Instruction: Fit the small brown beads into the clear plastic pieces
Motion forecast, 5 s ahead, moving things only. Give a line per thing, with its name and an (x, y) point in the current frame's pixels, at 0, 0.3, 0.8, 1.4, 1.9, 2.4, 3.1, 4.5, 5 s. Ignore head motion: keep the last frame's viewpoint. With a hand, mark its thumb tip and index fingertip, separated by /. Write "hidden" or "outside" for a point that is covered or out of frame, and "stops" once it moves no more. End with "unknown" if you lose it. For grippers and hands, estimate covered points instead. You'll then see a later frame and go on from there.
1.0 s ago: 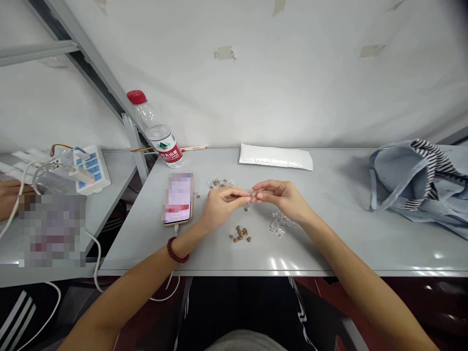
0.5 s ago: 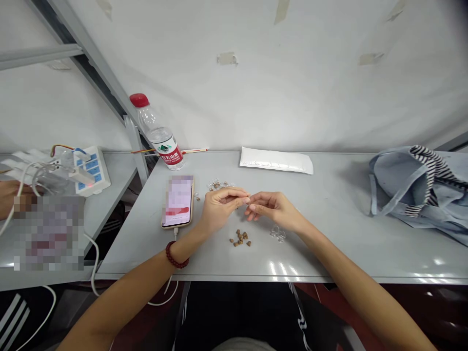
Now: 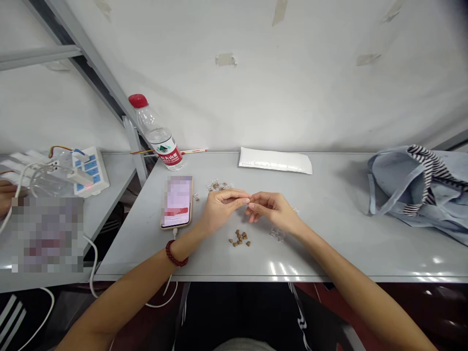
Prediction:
small brown bead: hidden hidden hidden hidden hidden (240, 232) (249, 208) (247, 203) hidden
clear plastic piece: hidden hidden hidden hidden hidden (273, 210) (264, 207) (248, 204) hidden
left hand: (248, 201)/(250, 199) (247, 200)/(254, 198) (249, 201)/(249, 199) (242, 203)/(247, 202) (240, 229)/(249, 234) (234, 233)/(242, 237) (247, 209)/(251, 210) (253, 211)/(254, 203) (245, 210)/(242, 184)
right hand: (248, 204)/(244, 207) (251, 202)/(247, 205) (250, 204)/(246, 200) (270, 207)/(265, 205) (284, 213)/(277, 217) (281, 215)/(273, 213) (269, 209)/(263, 210) (250, 207)/(247, 205) (280, 190)/(274, 189)

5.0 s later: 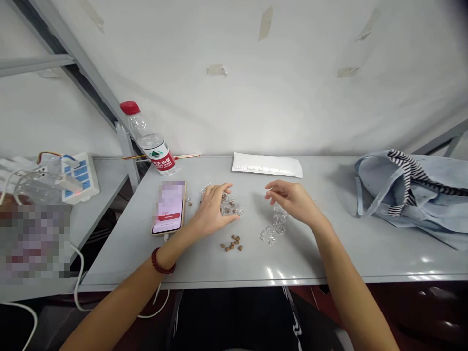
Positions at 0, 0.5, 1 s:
left hand: (237, 215)/(233, 189) (233, 232)/(231, 230) (237, 243)/(235, 241)
right hand: (270, 195)/(265, 193) (279, 210)/(271, 205) (285, 209)/(276, 205)

